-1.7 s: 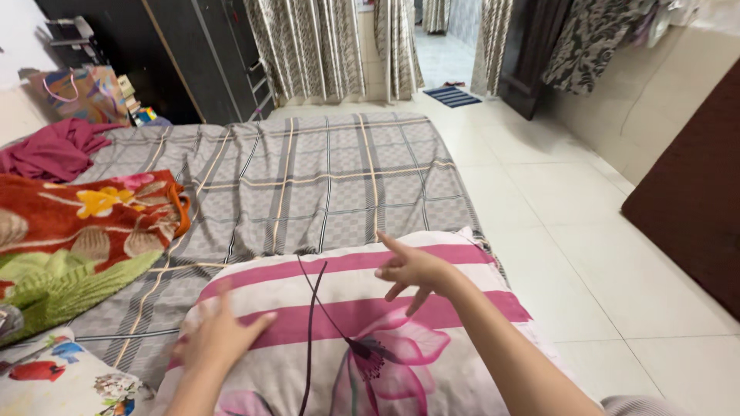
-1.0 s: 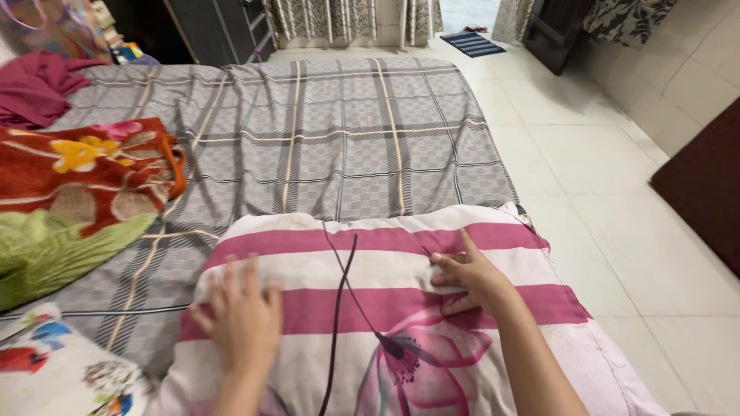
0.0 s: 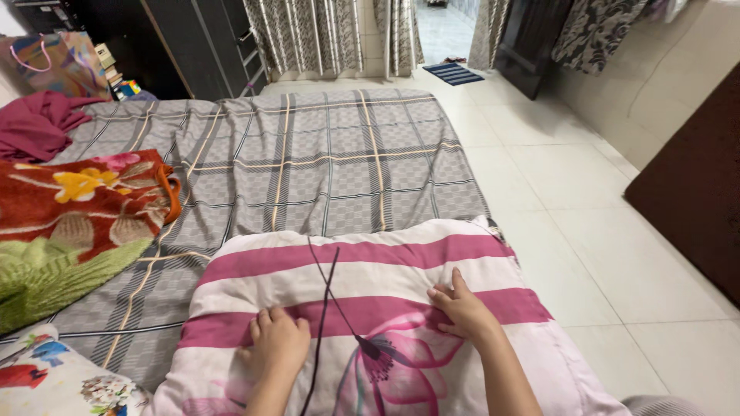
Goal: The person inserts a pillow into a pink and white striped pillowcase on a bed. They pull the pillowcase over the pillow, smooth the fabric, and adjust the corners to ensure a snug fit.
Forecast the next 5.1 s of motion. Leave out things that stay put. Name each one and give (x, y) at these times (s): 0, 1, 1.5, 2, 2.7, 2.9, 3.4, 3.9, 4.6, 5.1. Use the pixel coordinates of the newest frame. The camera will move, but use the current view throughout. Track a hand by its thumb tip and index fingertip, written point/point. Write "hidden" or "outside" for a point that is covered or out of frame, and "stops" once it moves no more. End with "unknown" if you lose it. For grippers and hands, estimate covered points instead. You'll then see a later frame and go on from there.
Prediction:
pink and white striped pillow: (364, 324) (352, 316) (355, 320) (352, 317) (356, 318) (349, 322) (363, 324) (371, 328) (373, 321) (384, 319)
left hand: (301, 320)/(275, 308) (432, 288)/(398, 250) (430, 322)/(401, 287) (491, 371)/(454, 288) (491, 345)/(454, 284) (456, 366)/(439, 317) (329, 357)/(292, 310) (332, 348)/(293, 306) outside/(215, 369) outside/(229, 351)
right hand: (433, 292)/(457, 271) (447, 289)/(449, 248) (489, 336)/(474, 304) (488, 302)/(518, 293) (475, 327)/(477, 274) (451, 317)/(463, 294) (339, 347)/(343, 281) (344, 345)/(337, 288) (265, 411)/(279, 344) (278, 388)/(274, 328)

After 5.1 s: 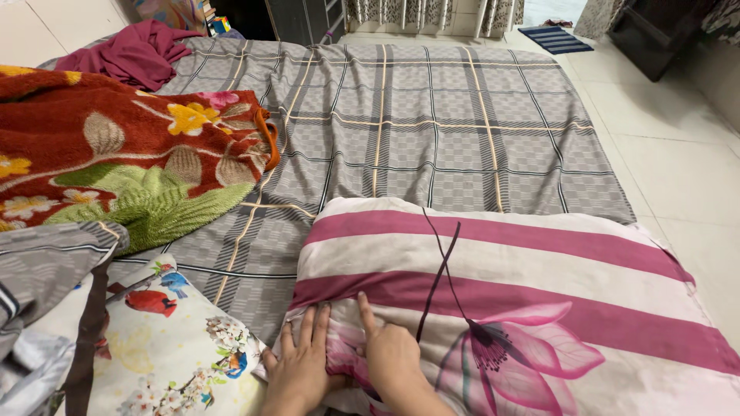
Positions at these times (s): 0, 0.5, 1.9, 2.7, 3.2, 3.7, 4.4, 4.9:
pink and white striped pillow: (486, 312) (469, 321) (463, 321) (455, 316) (473, 314) (466, 310) (467, 327) (463, 325)
left hand: (352, 382)/(322, 305) (325, 371)/(319, 335) (453, 302)/(415, 255) (544, 271)/(520, 220) (608, 311)/(586, 247) (629, 308)/(608, 249) (635, 392)/(626, 320) (568, 411)/(535, 337)
right hand: (361, 351)/(364, 291) (433, 392)/(417, 370) (479, 274)/(500, 250) (567, 332)/(555, 297) (600, 357)/(592, 307) (608, 350)/(610, 309) (623, 348)/(616, 320) (610, 351)/(634, 319)

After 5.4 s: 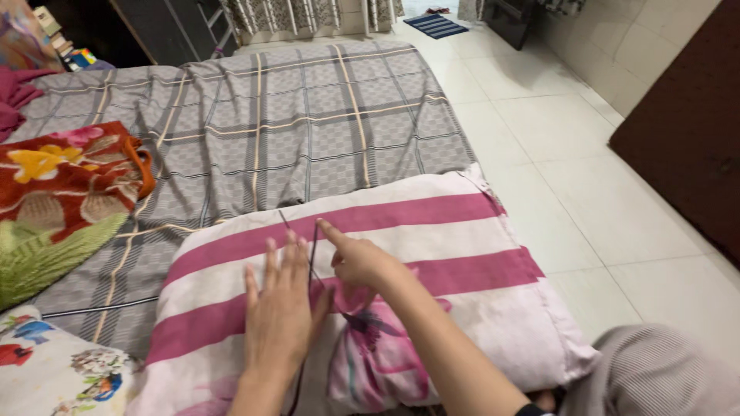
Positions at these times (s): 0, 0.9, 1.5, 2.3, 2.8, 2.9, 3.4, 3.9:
pink and white striped pillow: (353, 289) (377, 282) (369, 277) (361, 279) (346, 280) (348, 285) (352, 283) (343, 283)
left hand: (329, 289)/(296, 245) (267, 254)/(241, 233) (323, 237)/(291, 220) (424, 226)/(402, 184) (415, 313)/(383, 264) (406, 304)/(381, 265) (387, 310)/(356, 273) (324, 316)/(291, 266)
right hand: (338, 272)/(316, 219) (339, 251)/(333, 234) (368, 243)/(357, 222) (454, 276)/(452, 249) (411, 303)/(408, 292) (407, 303)/(404, 296) (386, 299)/(408, 253) (353, 314)/(361, 256)

